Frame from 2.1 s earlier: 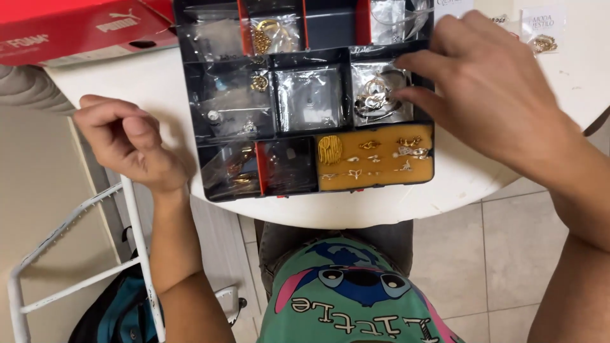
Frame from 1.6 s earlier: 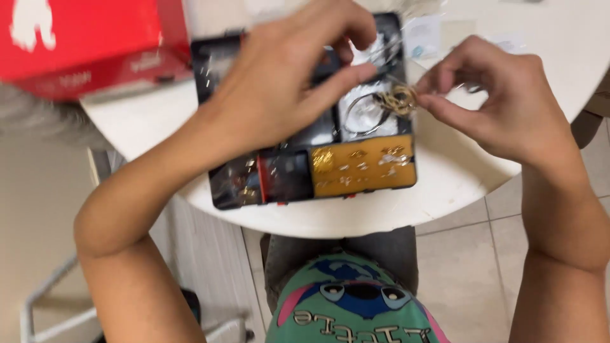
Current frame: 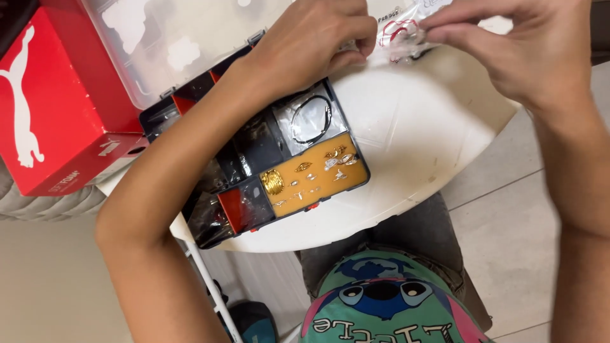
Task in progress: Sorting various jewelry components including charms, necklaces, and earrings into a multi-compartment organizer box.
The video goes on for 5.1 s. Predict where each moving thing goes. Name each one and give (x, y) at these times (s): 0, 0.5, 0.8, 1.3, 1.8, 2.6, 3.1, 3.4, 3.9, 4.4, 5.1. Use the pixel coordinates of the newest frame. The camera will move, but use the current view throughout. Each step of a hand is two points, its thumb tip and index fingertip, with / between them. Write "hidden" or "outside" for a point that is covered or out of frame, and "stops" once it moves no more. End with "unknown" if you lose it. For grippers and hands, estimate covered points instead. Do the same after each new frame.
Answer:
gold cord bracelet with black beads: (408, 50) (386, 78) (380, 85) (383, 87) outside outside outside outside outside outside (383, 10)
small clear plastic bag: (398, 40) (407, 71) (411, 89) (419, 115) (412, 120) stops

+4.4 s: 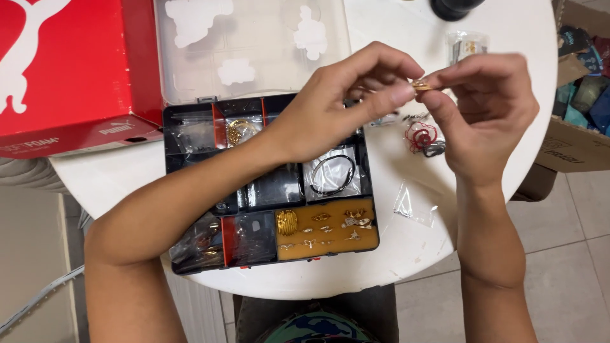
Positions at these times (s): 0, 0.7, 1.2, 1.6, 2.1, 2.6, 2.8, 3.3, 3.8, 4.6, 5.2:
gold cord bracelet with black beads: (416, 90) (415, 109) (402, 117) (393, 116) (397, 99) (393, 105) (378, 112) (380, 120) (406, 91) (416, 83) (449, 189)
left hand: (406, 94)/(418, 78) (408, 95)/(418, 74) (398, 121)/(425, 111) (409, 96)/(410, 97) (364, 47)/(384, 70) (381, 56)/(385, 82) (406, 94)/(399, 111) (376, 53)/(387, 98) (380, 47)/(412, 114) (326, 25)/(418, 59) (372, 82)/(396, 93)
right hand: (426, 92)/(456, 71) (437, 98)/(441, 88) (438, 99)/(440, 91) (413, 123)/(434, 78) (427, 89)/(416, 83) (431, 105)/(411, 79) (422, 128)/(403, 79) (407, 110)/(392, 110) (439, 70)/(426, 77) (464, 55)/(449, 58) (438, 193)/(442, 166)

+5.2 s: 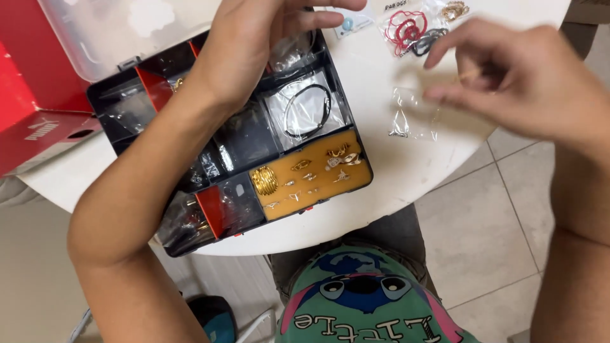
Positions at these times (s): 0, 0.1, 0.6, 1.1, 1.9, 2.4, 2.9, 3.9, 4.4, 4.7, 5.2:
gold cord bracelet with black beads: (453, 91) (462, 104) (467, 13) outside outside outside outside (371, 60) (359, 68) outside outside
small clear plastic bag: (415, 114) (415, 114) (388, 50) outside outside outside outside (384, 8) (385, 25) outside outside
left hand: outside outside (355, 2)/outside outside outside outside outside (363, 4)/outside outside (381, 70)/(372, 17) outside
right hand: (432, 103)/(432, 67) (425, 128)/(431, 78) (420, 56)/(423, 29) outside outside outside outside outside outside outside (365, 32)/(366, 14)

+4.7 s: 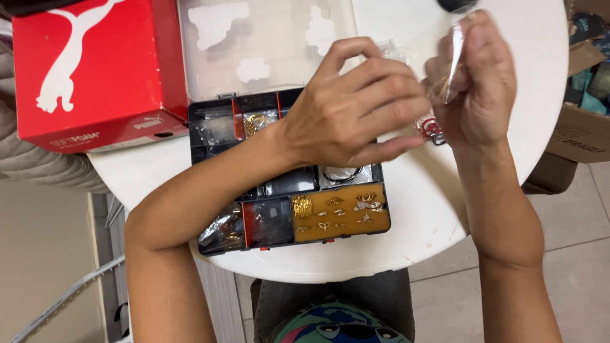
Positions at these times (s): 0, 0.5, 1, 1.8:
gold cord bracelet with black beads: (438, 88) (434, 84) (429, 80) (468, 49)
small clear plastic bag: (452, 59) (411, 95) (410, 52) (421, 41)
left hand: (431, 139)/(430, 108) (407, 88)/(418, 90) (377, 25)/(377, 27) (433, 64)/(399, 55)
right hand: (476, 32)/(463, 48) (419, 116)/(419, 107) (454, 43)/(448, 43) (448, 36)/(452, 14)

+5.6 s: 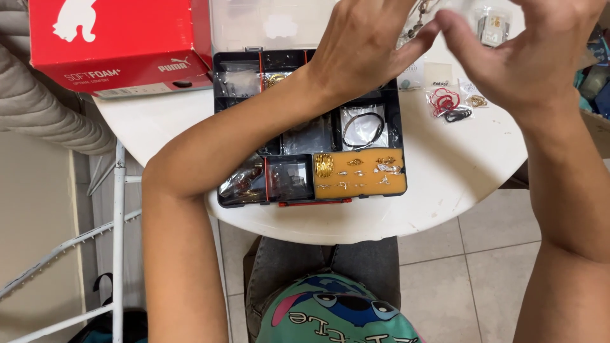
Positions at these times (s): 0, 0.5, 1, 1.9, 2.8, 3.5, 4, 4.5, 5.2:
gold cord bracelet with black beads: (417, 21) (451, 3) (439, 7) outside (488, 12) (472, 63) (468, 77) stops
small clear plastic bag: (424, 19) (458, 7) (440, 13) outside (509, 1) (477, 58) (469, 73) stops
left hand: (434, 24)/outside (465, 38)/outside (448, 26)/outside outside (455, 8)/outside (218, 222)/(227, 184) (331, 276)/(313, 271) (315, 298)/(300, 299) (346, 186)/(332, 175)

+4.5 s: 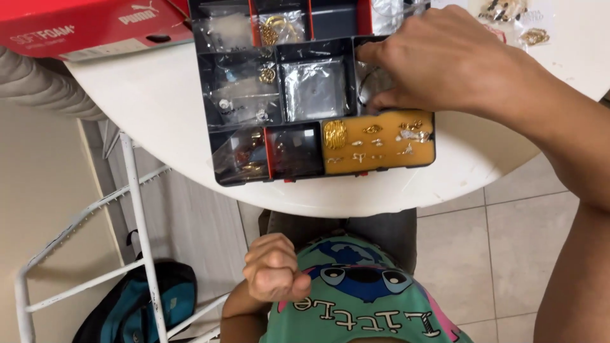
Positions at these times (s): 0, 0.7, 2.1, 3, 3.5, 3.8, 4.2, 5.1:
black bracelet in white-backed labeled packet: (372, 84) hidden (590, 78) (546, 52) (529, 64) (503, 82) (498, 82) (499, 68)
left hand: (306, 281)/(292, 279) (327, 172)/(309, 159) (551, 103)/(535, 95) (518, 17)/outside (582, 24)/(557, 15) (567, 20)/(517, 54) (529, 33)/(494, 56) (522, 28)/(507, 34)

